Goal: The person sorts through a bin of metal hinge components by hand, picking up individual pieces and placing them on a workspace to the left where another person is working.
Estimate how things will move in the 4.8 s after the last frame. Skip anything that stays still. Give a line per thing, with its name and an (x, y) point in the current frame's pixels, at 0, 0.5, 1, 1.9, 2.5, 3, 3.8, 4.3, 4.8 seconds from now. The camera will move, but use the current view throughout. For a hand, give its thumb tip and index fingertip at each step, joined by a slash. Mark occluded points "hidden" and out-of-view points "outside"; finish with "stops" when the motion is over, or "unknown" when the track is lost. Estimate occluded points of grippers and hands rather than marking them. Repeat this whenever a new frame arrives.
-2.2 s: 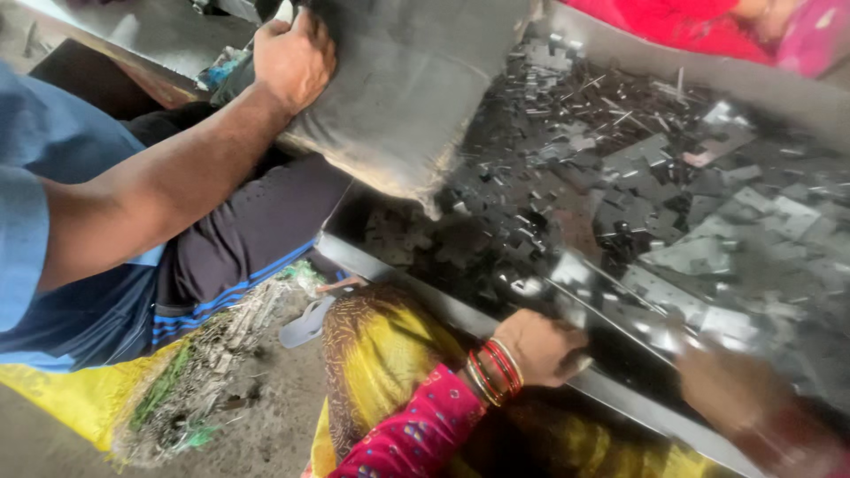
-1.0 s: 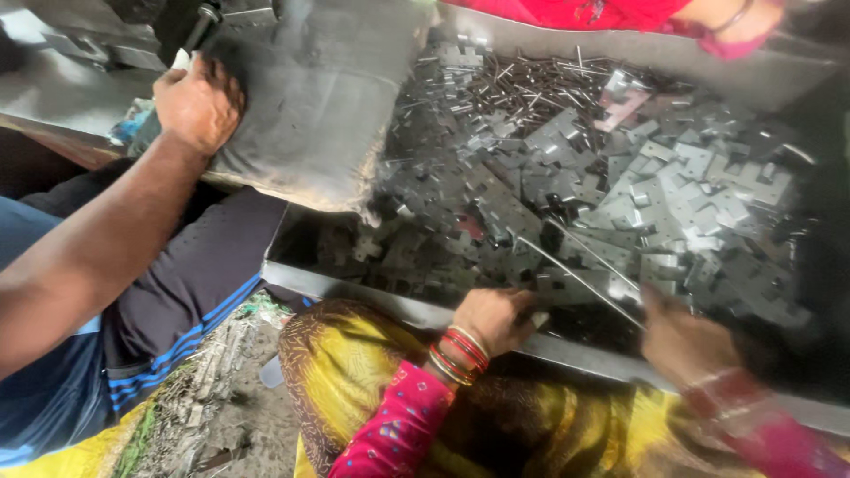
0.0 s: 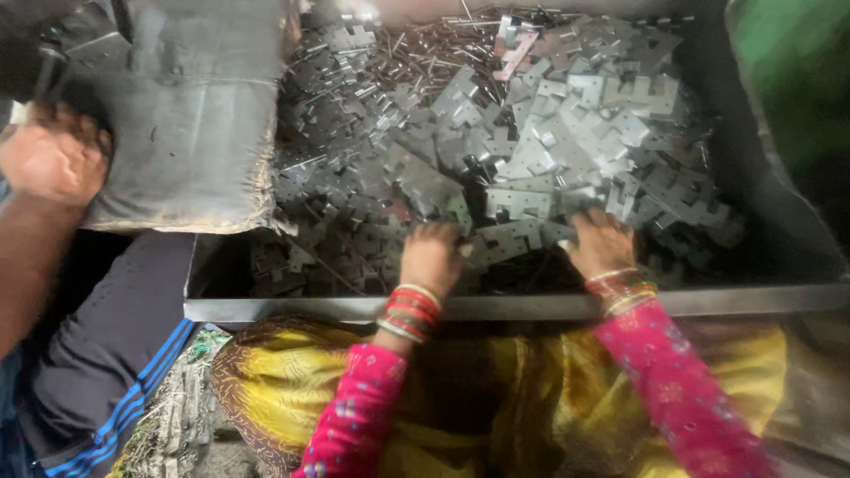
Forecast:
notched steel hinge leaf: (584, 215) (610, 222) (557, 248) (522, 251) (186, 119) (202, 139) hidden hidden hidden
notched steel hinge leaf: (505, 242) (485, 230) (462, 215) (477, 229) (190, 117) (207, 139) hidden hidden hidden
notched steel hinge leaf: hidden hidden hidden hidden hidden (542, 213) (508, 247) (516, 235) (176, 123)
notched steel hinge leaf: hidden hidden hidden hidden hidden hidden (411, 185) (489, 225) (180, 120)
left hand: (467, 249)/(457, 232) (494, 259)/(496, 244) (458, 224)/(454, 210) (483, 238)/(485, 227) (189, 149)/(181, 132) (442, 197)/(450, 159) (391, 175)/(389, 155) (511, 243)/(492, 201) (188, 149)/(171, 126)
right hand: (568, 243)/(578, 219) (633, 221)/(647, 206) (539, 260)/(538, 244) (544, 225)/(533, 220) (525, 253)/(552, 251) (569, 213)/(573, 207) (509, 257)/(514, 245) (529, 215)/(509, 210) (525, 235)/(553, 237)

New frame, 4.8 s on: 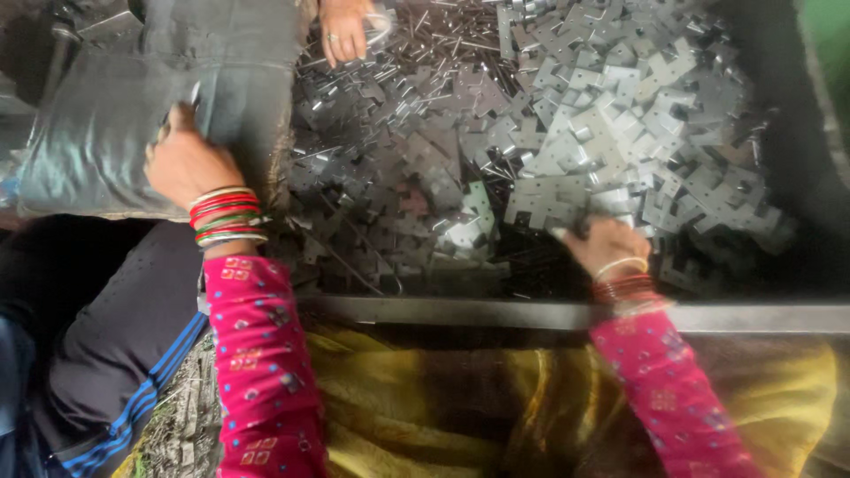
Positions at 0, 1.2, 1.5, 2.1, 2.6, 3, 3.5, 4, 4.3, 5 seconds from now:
notched steel hinge leaf: (190, 104) (189, 144) (189, 144) (189, 144) (189, 144) (189, 144) (189, 144) (189, 144) (189, 144) hidden
notched steel hinge leaf: (194, 101) (193, 144) (193, 144) (193, 144) (193, 144) (193, 144) (193, 144) (193, 144) (193, 144) hidden
notched steel hinge leaf: hidden (435, 157) (436, 153) (431, 159) (444, 168) (450, 171) (494, 203) (351, 120) (125, 115) (137, 130)
notched steel hinge leaf: hidden hidden hidden hidden (521, 254) (545, 247) (582, 245) (349, 123) (126, 118) (135, 132)
left hand: (204, 131)/(187, 106) (409, 173)/(421, 144) (421, 156)/(430, 140) (419, 155)/(422, 148) (435, 166)/(439, 156) (442, 170)/(447, 162) (495, 206)/(494, 188) (354, 155)/(351, 119) (128, 130)/(122, 106) (457, 239)/(456, 244)
right hand: (555, 234)/(586, 236) (516, 261)/(508, 245) (538, 248)/(527, 226) (542, 244)/(550, 226) (525, 269)/(531, 248) (547, 260)/(549, 239) (585, 230)/(569, 214) (552, 208)/(586, 201) (553, 217)/(590, 199) (723, 201)/(682, 174)

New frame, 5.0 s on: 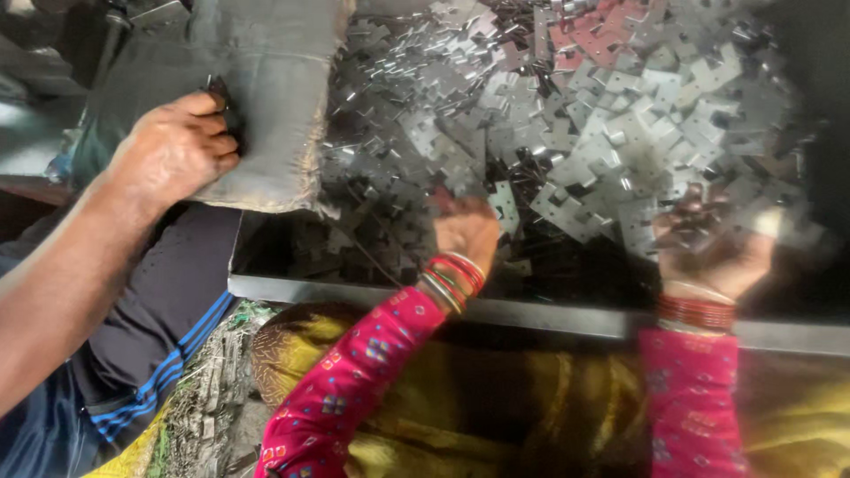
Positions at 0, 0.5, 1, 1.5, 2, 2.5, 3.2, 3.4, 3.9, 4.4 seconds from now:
notched steel hinge leaf: (704, 226) (515, 242) (640, 218) (503, 181) (273, 115) (241, 116) hidden hidden hidden hidden
notched steel hinge leaf: hidden (481, 179) (478, 162) (499, 177) (272, 113) (246, 116) hidden hidden hidden hidden
notched steel hinge leaf: hidden hidden hidden hidden hidden (668, 235) (555, 263) (580, 252) (615, 259) (455, 139)
notched steel hinge leaf: hidden hidden hidden hidden hidden hidden (497, 235) (508, 229) (476, 167) (453, 136)
left hand: (485, 238)/(483, 242) (464, 169)/(471, 159) (470, 168)/(467, 145) (484, 198)/(483, 172) (283, 116)/(244, 84) (497, 277)/(505, 257) (483, 223)/(479, 209) (497, 217)/(492, 204) (466, 178)/(443, 159) (420, 175)/(421, 144)
right hand: (773, 214)/(728, 184) (529, 252)/(510, 235) (647, 187)/(643, 185) (541, 230)/(546, 207) (570, 246)/(606, 213) (694, 210)/(677, 207) (555, 284)/(562, 265) (563, 263)/(570, 253) (605, 233)/(602, 225) (559, 231)/(578, 213)

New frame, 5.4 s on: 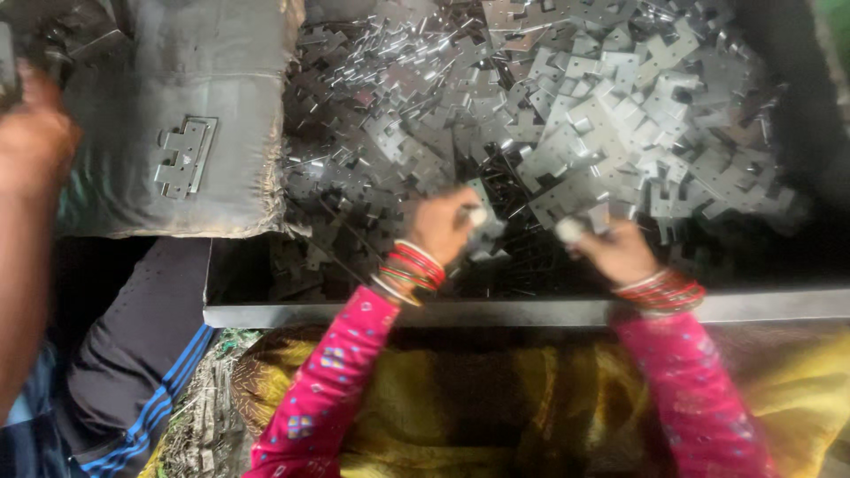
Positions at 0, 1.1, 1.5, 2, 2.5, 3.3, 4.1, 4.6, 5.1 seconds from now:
notched steel hinge leaf: (591, 223) (526, 243) (358, 113) (193, 146) stops
notched steel hinge leaf: (481, 219) (513, 239) (360, 111) (197, 145) stops
notched steel hinge leaf: hidden hidden hidden hidden (640, 236) (601, 213) (466, 154) (173, 141) hidden
notched steel hinge leaf: hidden hidden hidden hidden hidden (444, 179) (463, 152) (172, 138) hidden
left hand: (476, 218)/(477, 207) (513, 261)/(505, 222) (357, 150)/(347, 118) (339, 151)/(304, 138) (477, 254)/(473, 240) (443, 176)/(441, 158) (445, 188)/(444, 150) (165, 146)/(150, 136) (467, 238)/(465, 234)
right hand: (568, 229)/(561, 222) (538, 216)/(522, 207) (596, 207)/(623, 200) (583, 208)/(600, 188) (669, 194)/(628, 186) (578, 212)/(578, 204) (600, 164)/(629, 142) (599, 168)/(620, 145) (602, 171)/(624, 157)

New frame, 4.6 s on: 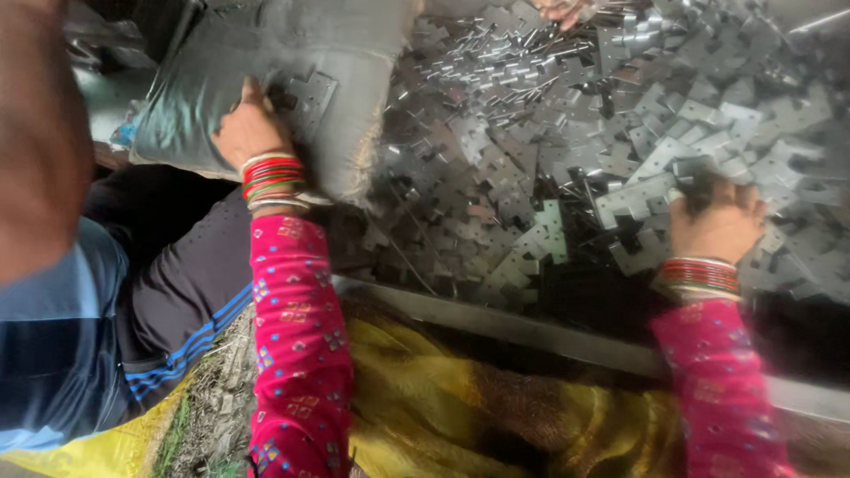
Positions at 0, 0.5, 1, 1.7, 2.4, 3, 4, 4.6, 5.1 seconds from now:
notched steel hinge leaf: (270, 96) hidden hidden (290, 118) stops
notched steel hinge leaf: (270, 93) hidden hidden (293, 118) stops
notched steel hinge leaf: (696, 179) (696, 185) (617, 201) (696, 245) (378, 73) (304, 112) (304, 112) (304, 112) hidden
notched steel hinge leaf: hidden hidden (577, 201) (541, 173) (381, 69) (307, 113) (307, 113) (307, 113) hidden
notched steel hinge leaf: hidden hidden hidden hidden hidden (771, 209) (708, 227) (572, 204) (334, 69)
notched steel hinge leaf: hidden hidden hidden hidden hidden hidden (549, 176) (568, 201) (337, 65)
left hand: (263, 99)/(252, 86) (527, 251)/(526, 247) (540, 202)/(547, 193) (522, 166)/(528, 156) (353, 123)/(352, 118) (520, 222)/(524, 198) (537, 176)/(546, 154) (545, 218)/(559, 191) (332, 104)/(319, 70)
right hand: (681, 210)/(711, 192) (687, 215)/(714, 206) (594, 194)/(615, 194) (707, 200)/(693, 205) (670, 213)/(704, 201) (760, 234)/(763, 216) (731, 200)/(713, 200) (627, 221)/(655, 204) (661, 220)/(678, 213)

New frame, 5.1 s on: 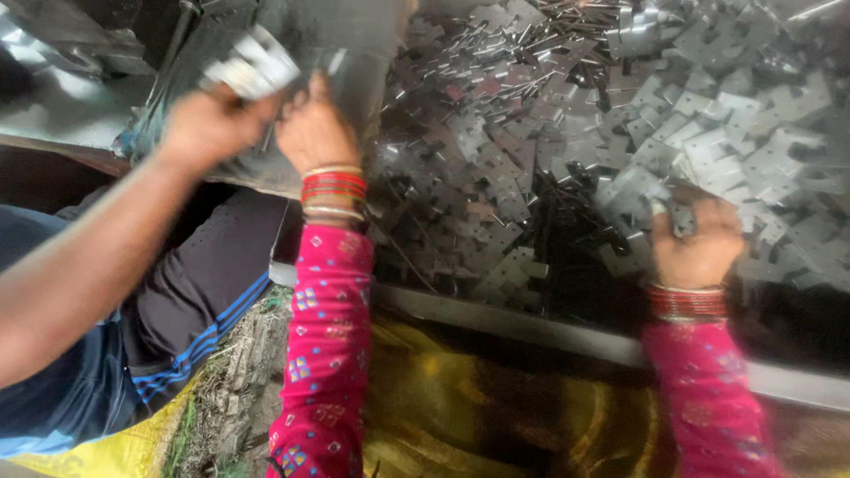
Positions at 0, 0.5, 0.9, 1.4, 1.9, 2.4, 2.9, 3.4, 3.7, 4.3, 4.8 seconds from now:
notched steel hinge leaf: (332, 69) (313, 99) (313, 99) hidden hidden hidden hidden hidden hidden hidden hidden
notched steel hinge leaf: (335, 65) (316, 99) (316, 99) hidden hidden hidden hidden hidden hidden hidden hidden
notched steel hinge leaf: hidden (756, 237) (655, 202) (615, 188) (628, 246) (529, 142) (298, 117) (310, 104) (310, 104) hidden hidden
notched steel hinge leaf: hidden hidden hidden (559, 227) (539, 189) (526, 140) (300, 117) (314, 104) (314, 104) hidden hidden
notched steel hinge leaf: hidden hidden hidden hidden hidden hidden (668, 204) (707, 228) (569, 206) (653, 232) (531, 148)
notched steel hinge leaf: hidden hidden hidden hidden hidden hidden hidden hidden (541, 196) (518, 164) (529, 146)
left hand: (332, 104)/(318, 72) (520, 235)/(510, 227) (516, 259)/(511, 254) (545, 221)/(551, 204) (536, 189)/(525, 168) (491, 178)/(490, 159) (386, 112)/(332, 62) (515, 254)/(513, 246) (529, 207)/(539, 188) (514, 169)/(516, 155) (505, 180)/(510, 153)
right hand: (662, 211)/(678, 204) (808, 212)/(791, 208) (631, 193)/(651, 198) (614, 179)/(634, 174) (634, 219)/(613, 208) (645, 202)/(684, 193) (644, 199)/(662, 194) (774, 184)/(706, 195) (568, 211)/(583, 206) (666, 204)/(648, 196) (612, 222)/(643, 197)

